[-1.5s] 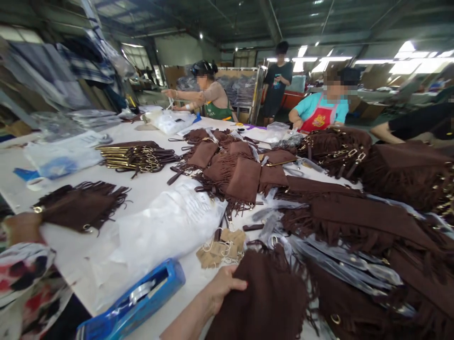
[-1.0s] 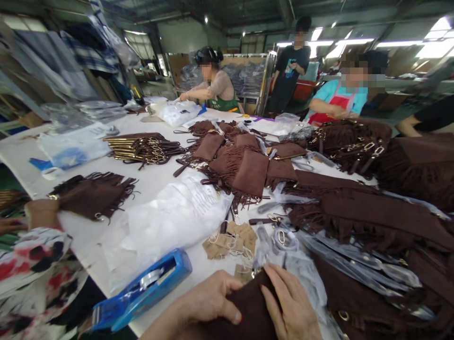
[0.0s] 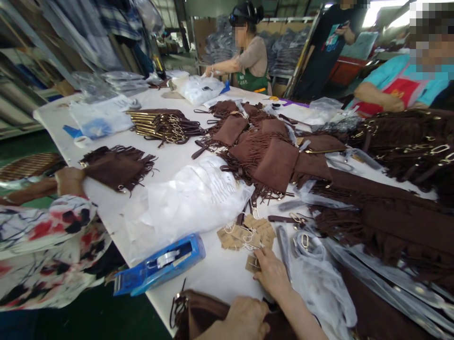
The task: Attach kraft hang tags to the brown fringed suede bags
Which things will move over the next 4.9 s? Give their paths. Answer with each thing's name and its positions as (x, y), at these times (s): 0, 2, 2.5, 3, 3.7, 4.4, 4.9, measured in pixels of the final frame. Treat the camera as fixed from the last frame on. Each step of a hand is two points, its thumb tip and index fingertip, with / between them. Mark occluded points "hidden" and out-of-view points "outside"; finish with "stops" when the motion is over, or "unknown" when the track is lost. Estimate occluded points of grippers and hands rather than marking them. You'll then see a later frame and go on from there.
brown fringed suede bag: (221, 321) hidden hidden (265, 334) outside outside outside
kraft hang tag with string: (253, 264) hidden hidden outside hidden hidden hidden
right hand: (262, 273)/(253, 259) (356, 281)/(350, 268) (339, 270)/(330, 263) outside outside/(293, 338) outside outside/(297, 337)

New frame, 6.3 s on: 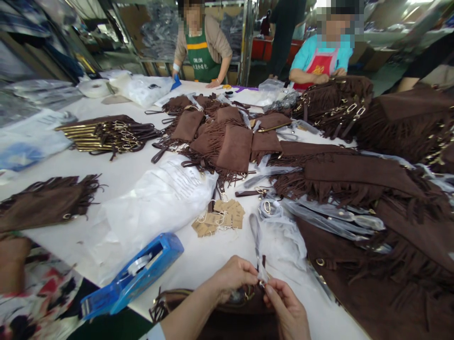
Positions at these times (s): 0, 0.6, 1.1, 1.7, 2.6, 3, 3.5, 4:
left hand: (259, 282)/(261, 283) (253, 280)/(255, 278) (257, 283)/(263, 282) (264, 291)/(269, 282) (262, 289)/(269, 281) (262, 289)/(268, 280) (264, 290)/(270, 285) (263, 291)/(271, 287)

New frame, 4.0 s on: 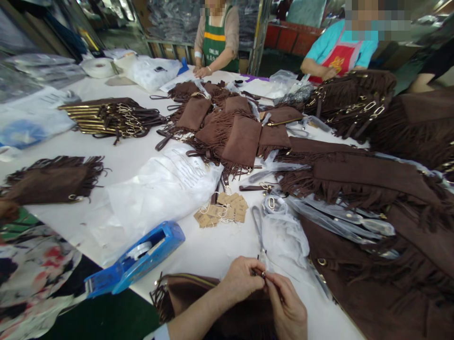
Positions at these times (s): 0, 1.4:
left hand: (264, 285)/(271, 281) (257, 277)/(264, 282)

